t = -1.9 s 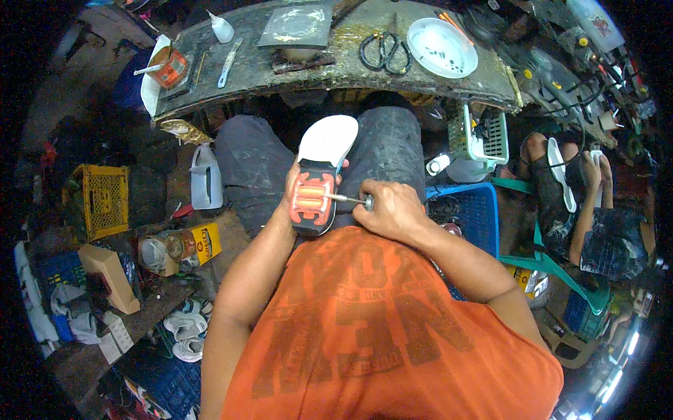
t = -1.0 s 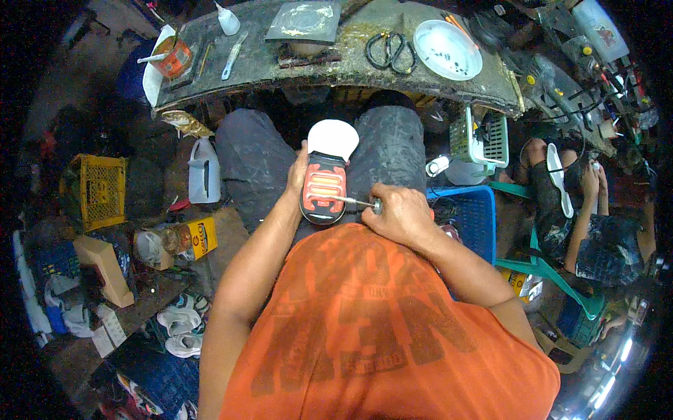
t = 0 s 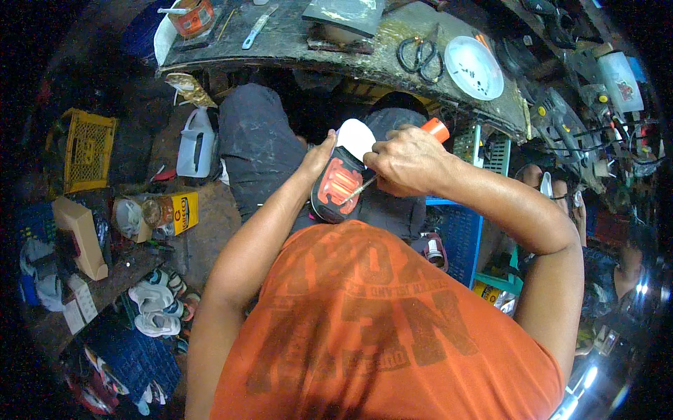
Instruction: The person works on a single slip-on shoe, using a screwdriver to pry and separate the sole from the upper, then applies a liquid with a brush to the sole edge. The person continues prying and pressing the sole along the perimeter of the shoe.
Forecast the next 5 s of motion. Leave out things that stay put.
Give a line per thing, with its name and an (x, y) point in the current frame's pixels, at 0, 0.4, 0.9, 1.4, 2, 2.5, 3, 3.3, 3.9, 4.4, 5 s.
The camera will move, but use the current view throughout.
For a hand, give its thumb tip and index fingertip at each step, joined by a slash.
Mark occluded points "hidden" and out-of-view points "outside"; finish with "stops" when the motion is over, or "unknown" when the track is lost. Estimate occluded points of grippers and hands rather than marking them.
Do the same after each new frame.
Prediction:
shoe with white, black and orange sole: (344, 170) (344, 170) (338, 169) (338, 170) (342, 172) (341, 172) (338, 169) (333, 165) (333, 164) stops
orange applicator can with thin metal spout: (391, 165) (396, 187) (390, 208) (388, 206) (395, 210) (395, 204) (395, 202) (385, 199) (384, 201) (383, 201) (377, 215)
left hand: (337, 126)/(347, 146) (335, 126)/(348, 145) (325, 129)/(347, 146) (324, 128)/(344, 147) (333, 127)/(348, 145) (329, 128)/(348, 145) (325, 127)/(350, 143) (316, 127)/(350, 138) (316, 127)/(350, 137) (312, 127)/(348, 137) (309, 125)/(346, 137)
right hand: (383, 174)/(384, 163) (390, 198)/(391, 183) (380, 213)/(386, 203) (378, 212)/(385, 201) (387, 214)/(395, 203) (386, 208)/(397, 201) (384, 204)/(392, 197) (372, 205)/(379, 195) (372, 207)/(379, 198) (372, 207)/(377, 198) (367, 219)/(372, 208)

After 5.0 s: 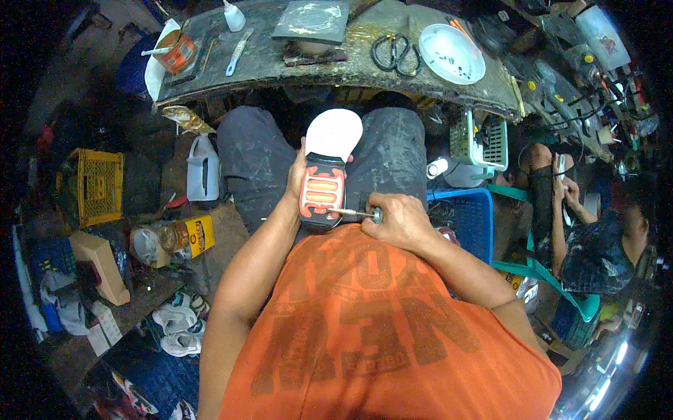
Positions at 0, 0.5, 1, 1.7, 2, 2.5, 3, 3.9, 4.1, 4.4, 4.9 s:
shoe with white, black and orange sole: (327, 168) (343, 175) (345, 176) (344, 175) (346, 175) (345, 175) (342, 172) (268, 230) (274, 227) stops
orange applicator can with thin metal spout: (377, 215) (386, 191) (385, 194) (382, 200) (394, 190) (393, 194) (393, 196) (361, 194) (363, 180) (360, 176) (364, 196)
left hand: (301, 137)/(340, 143) (321, 135)/(344, 147) (325, 135)/(343, 151) (321, 135)/(343, 151) (332, 133)/(342, 155) (332, 134)/(341, 157) (327, 133)/(337, 153) (215, 218)/(259, 199) (232, 225)/(260, 205) (245, 207)/(278, 197) (274, 234)/(261, 210)
right hand: (368, 221)/(373, 209) (377, 197)/(384, 186) (377, 200)/(382, 188) (369, 205)/(376, 194) (384, 197)/(392, 186) (387, 198)/(392, 186) (384, 203)/(390, 190) (349, 205)/(356, 185) (356, 185)/(361, 171) (353, 183)/(356, 169) (360, 205)/(356, 188)

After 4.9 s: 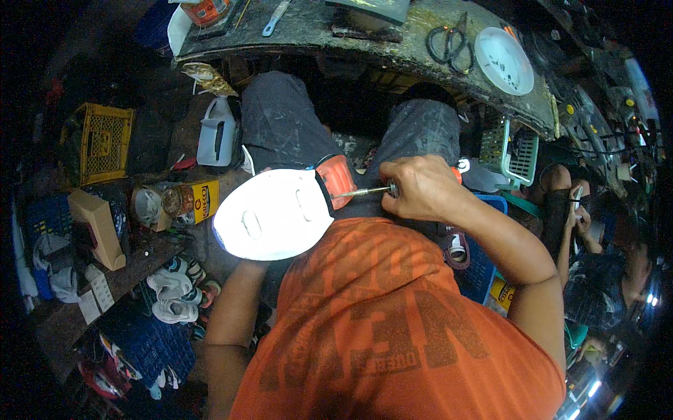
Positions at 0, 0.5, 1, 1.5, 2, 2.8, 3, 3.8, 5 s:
shoe with white, black and orange sole: (292, 206) (300, 212) (302, 216) (294, 212) (283, 199) (283, 198) (281, 199) (290, 191) (284, 199)
orange applicator can with thin metal spout: (395, 188) (391, 201) (389, 204) (392, 170) (390, 171) (386, 161) (383, 169) (371, 177) (364, 184)
left hand: (290, 212)/(279, 185) (311, 235)/(302, 202) (314, 235)/(304, 202) (290, 232)/(292, 190) (258, 220)/(273, 180) (254, 224)/(271, 178) (250, 226)/(267, 178) (230, 222)/(230, 197) (251, 186)/(226, 161)
right hand: (390, 197)/(387, 178) (382, 209)/(386, 196) (379, 211)/(384, 199) (383, 179)/(384, 164) (384, 183)/(386, 165) (380, 172)/(382, 154) (375, 174)/(378, 156) (355, 206)/(353, 168) (354, 202)/(348, 169)

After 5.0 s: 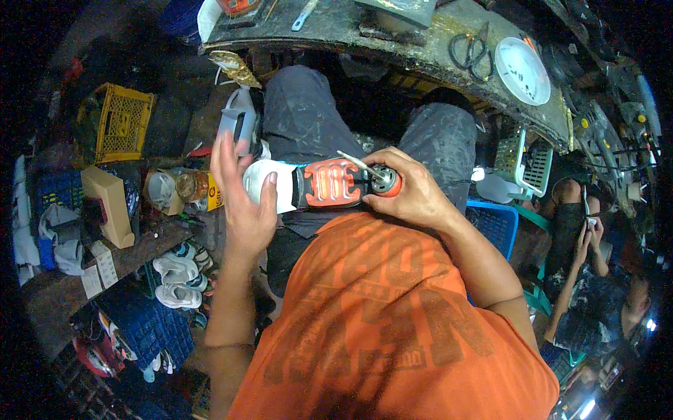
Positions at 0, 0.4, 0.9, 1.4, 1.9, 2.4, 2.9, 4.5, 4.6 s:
shoe with white, black and orange sole: (303, 187) (305, 185) (312, 179) (313, 178) (318, 185) stops
orange applicator can with thin metal spout: (382, 180) (382, 178) (404, 200) (402, 209) (406, 207) (403, 209) (398, 200) (403, 184) (403, 182)
left hand: (271, 172)/(248, 145) (334, 209)/(321, 152) (343, 204)/(337, 153) (344, 203)/(339, 152) (359, 194)/(340, 150) (358, 190)/(339, 148) (359, 203)/(345, 157) (357, 207)/(338, 146) (357, 207)/(337, 146)
right hand: (371, 197)/(366, 164) (370, 195)/(367, 162) (393, 209)/(399, 193) (397, 214)/(403, 200) (391, 211)/(409, 201) (389, 213)/(406, 203) (386, 205)/(403, 193) (391, 190)/(400, 177) (391, 187)/(401, 174)

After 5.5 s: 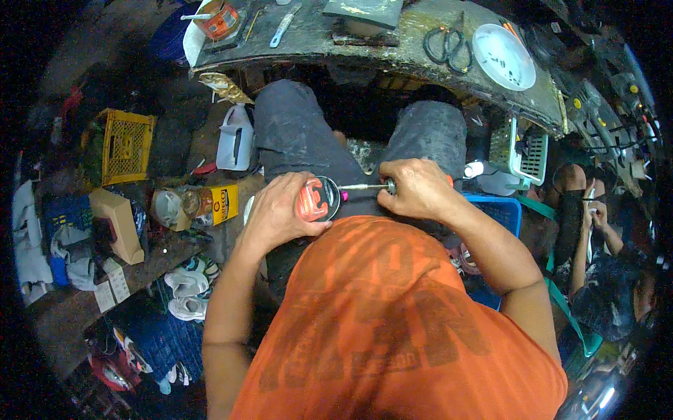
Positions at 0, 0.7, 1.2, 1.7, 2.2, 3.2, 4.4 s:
orange applicator can with thin metal spout: (393, 186) (387, 189) (398, 181) (394, 180) (395, 179) (405, 178) (394, 204)
left hand: (325, 226)/(312, 176) (329, 224)/(314, 177) (329, 224)/(317, 178) (332, 222)/(317, 174) (317, 187)/(315, 181) (349, 220)/(329, 173) (345, 211)/(325, 167)
right hand: (385, 192)/(387, 179) (378, 195)/(383, 184) (389, 188)/(393, 176) (385, 188)/(392, 175) (385, 187)/(393, 173) (395, 186)/(402, 174) (386, 209)/(391, 197)

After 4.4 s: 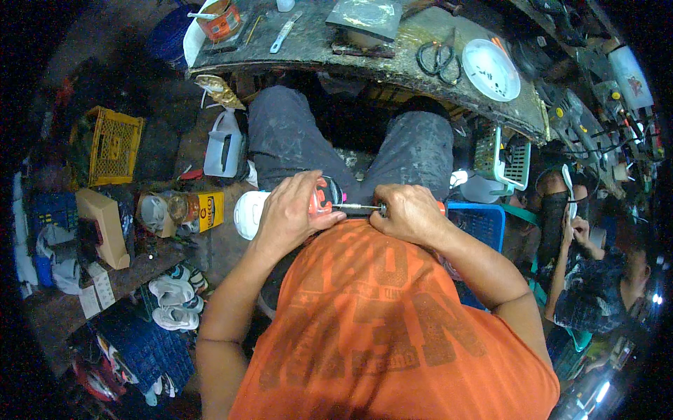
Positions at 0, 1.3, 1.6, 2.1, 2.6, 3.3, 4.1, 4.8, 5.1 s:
orange applicator can with thin metal spout: (385, 209) (365, 185) (368, 190) (368, 191) (369, 198) (384, 200) (385, 207) (382, 202) (381, 202)
left hand: (338, 216)/(320, 173) (324, 217)/(304, 173) (323, 216)/(304, 173) (326, 216)/(304, 173) (328, 214)/(307, 173) (334, 219)/(312, 175) (333, 224)/(315, 180) stops
right hand: (377, 214)/(382, 202) (354, 193)/(358, 179) (358, 197)/(362, 185) (357, 196)/(363, 186) (360, 203)/(366, 194) (376, 204)/(381, 194) (377, 211)/(383, 200) (375, 207)/(380, 196) (374, 206)/(379, 195)

